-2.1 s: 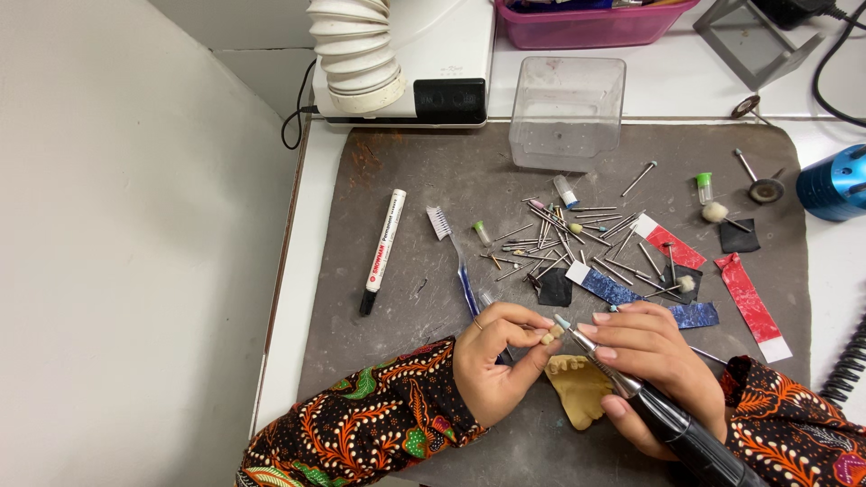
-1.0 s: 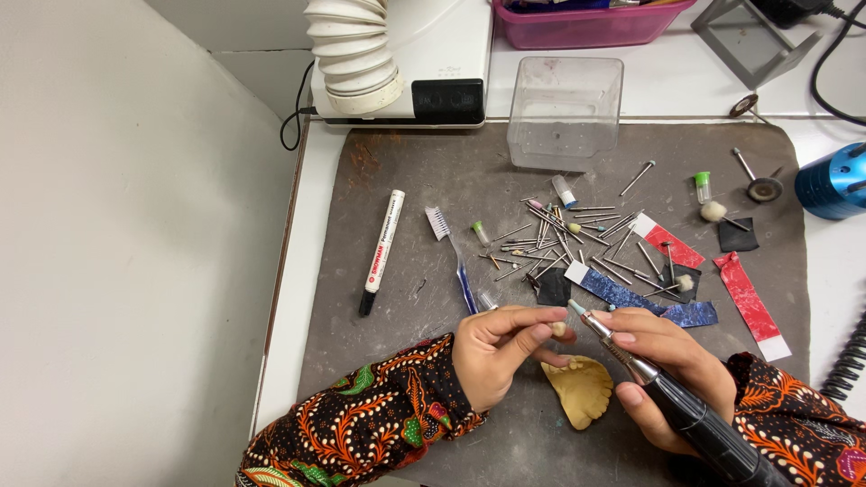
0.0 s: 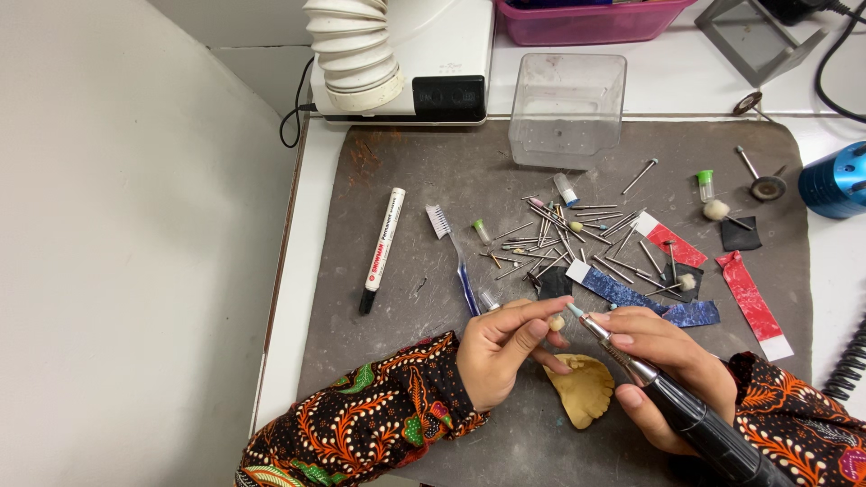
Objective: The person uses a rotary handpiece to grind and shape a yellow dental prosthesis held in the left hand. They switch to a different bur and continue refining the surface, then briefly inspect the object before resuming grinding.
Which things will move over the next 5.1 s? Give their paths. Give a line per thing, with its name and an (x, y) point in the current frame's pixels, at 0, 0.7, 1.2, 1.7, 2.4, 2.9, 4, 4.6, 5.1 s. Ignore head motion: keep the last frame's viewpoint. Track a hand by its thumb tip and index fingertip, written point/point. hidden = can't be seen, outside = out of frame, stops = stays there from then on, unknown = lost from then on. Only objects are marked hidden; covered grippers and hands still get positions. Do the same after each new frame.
black and silver rotary handpiece: (682, 410) (679, 425) (686, 416) (691, 402) (697, 403) (705, 404) (694, 403) (690, 411) (690, 409)
left hand: (541, 325)/(566, 305) (550, 329)/(569, 315) (552, 336)/(567, 315) (552, 338)/(567, 319) (550, 338)/(550, 322) (562, 349)/(559, 314) (551, 335)/(566, 316) stops
right hand: (620, 387)/(624, 337) (622, 405)/(619, 358) (629, 396)/(632, 350) (629, 374)/(627, 327) (638, 381)/(625, 339) (646, 379)/(632, 337) (630, 379)/(614, 340) (625, 393)/(615, 354) (627, 390)/(616, 350)

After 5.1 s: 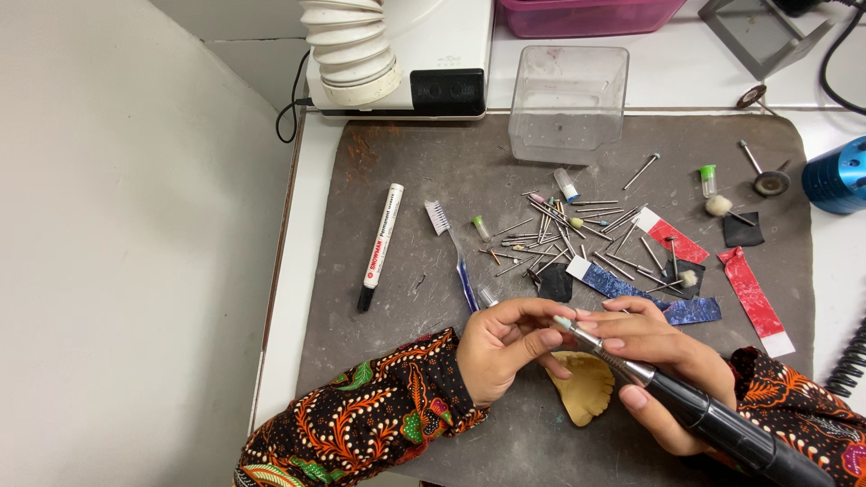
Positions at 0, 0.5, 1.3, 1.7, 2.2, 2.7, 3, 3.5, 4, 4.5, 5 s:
small ivory dental prosthesis: (562, 326) (562, 327) (561, 327) (565, 326) (565, 326) (565, 326) (565, 327) (563, 327) (559, 326) (533, 311) (557, 349)
left hand: (551, 333)/(567, 314) (553, 336)/(568, 314) (553, 336)/(566, 316) (553, 339)/(568, 314) (554, 339)/(568, 315) (553, 339)/(568, 315) (554, 338)/(568, 314) (554, 343)/(565, 316) (553, 343)/(558, 316) (534, 323)/(532, 299) (557, 374)/(555, 333)
right hand: (628, 387)/(617, 347) (628, 388)/(618, 346) (629, 388)/(620, 347) (624, 396)/(615, 355) (626, 395)/(618, 354) (626, 400)/(615, 356) (624, 400)/(616, 357) (625, 400)/(616, 358) (644, 374)/(639, 331) (638, 378)/(633, 335) (632, 406)/(622, 361)

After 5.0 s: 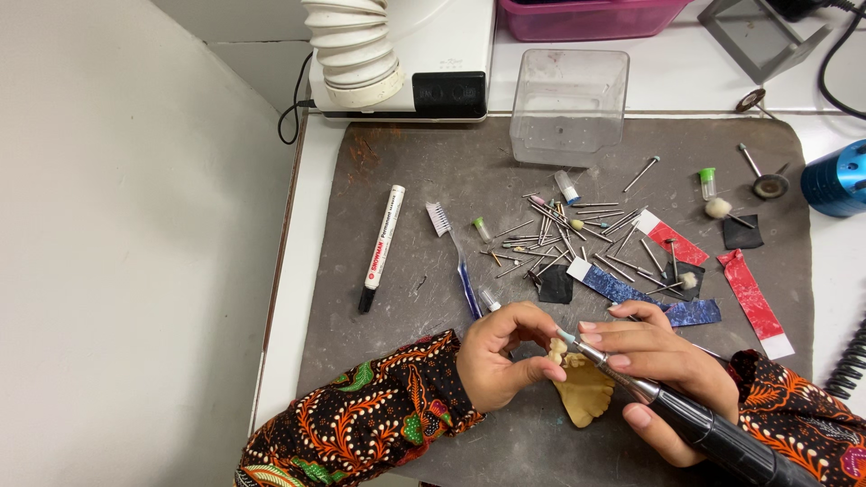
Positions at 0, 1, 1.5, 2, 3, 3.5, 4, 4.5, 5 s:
left hand: (557, 375)/(554, 333) (556, 369)/(557, 335) (554, 362)/(556, 329) (553, 361)/(552, 329) (553, 355)/(559, 325) (552, 352)/(560, 329) (551, 350)/(562, 330) stops

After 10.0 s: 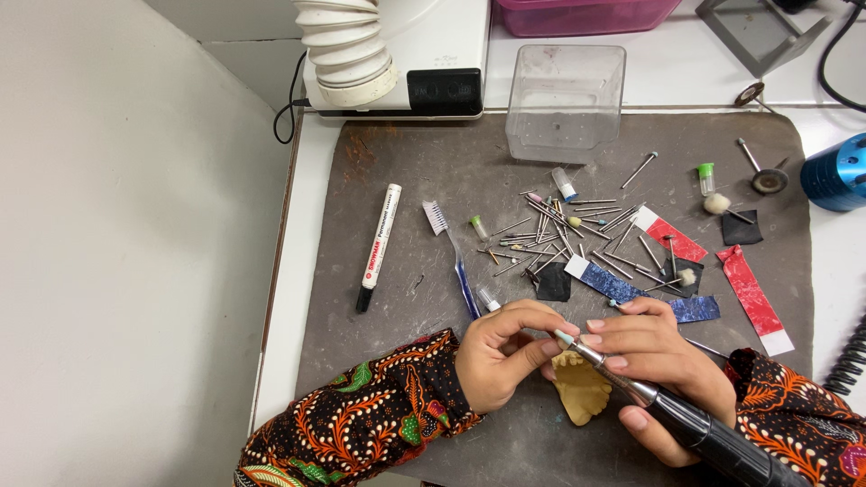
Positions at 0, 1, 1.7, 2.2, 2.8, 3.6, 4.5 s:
black and silver rotary handpiece: (685, 422) (685, 421) (709, 396) (726, 360) (725, 362) (722, 369) (669, 382)
yellow dental arch cast: (580, 386) (580, 386) (580, 386) (580, 386) (580, 386) (582, 383) (577, 347)
left hand: (554, 346)/(569, 333) (553, 346)/(566, 332) (554, 342)/(566, 329) (557, 368)/(554, 354) (562, 367)/(552, 357) (564, 379)/(552, 334) (548, 348)/(556, 336)
right hand: (626, 410)/(619, 364) (626, 412)/(620, 363) (651, 373)/(648, 325) (663, 323)/(659, 281) (663, 328)/(657, 285) (663, 330)/(657, 285) (593, 383)/(615, 329)

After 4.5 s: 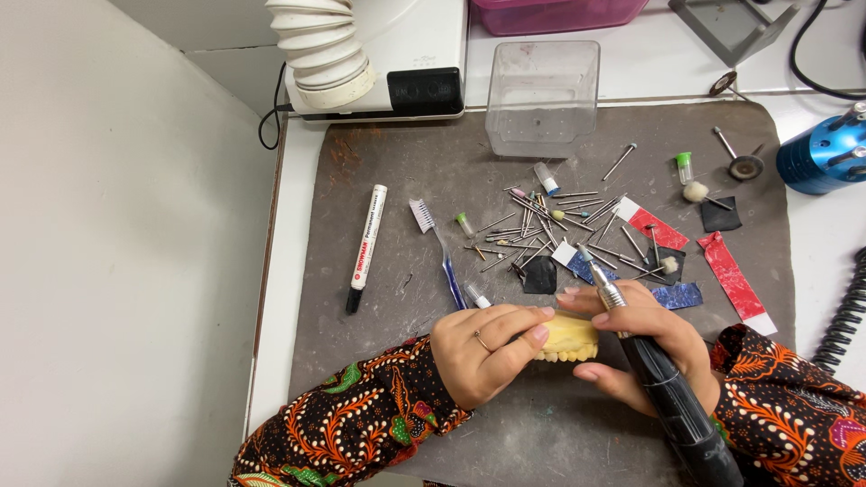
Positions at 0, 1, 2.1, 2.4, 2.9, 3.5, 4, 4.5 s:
black and silver rotary handpiece: (652, 371) (651, 379) (650, 382) (659, 365) (674, 356) (677, 355) (666, 368) (682, 355)
yellow dental arch cast: (562, 340) (562, 335) (564, 339) (575, 363) (580, 361) (582, 364) (578, 370) (588, 367)
left hand: (534, 342)/(539, 330) (551, 358)/(545, 327) (552, 364)/(544, 330) (562, 358)/(554, 318) (547, 338)/(559, 318) (549, 338)/(560, 323) (558, 350)/(557, 332) (539, 360)/(563, 325)
right hand: (580, 375)/(598, 320) (576, 369)/(604, 333) (579, 373)/(608, 341) (596, 335)/(612, 313) (595, 316)/(597, 303) (596, 316)/(598, 300) (598, 330)/(605, 310) (609, 316)/(608, 297)

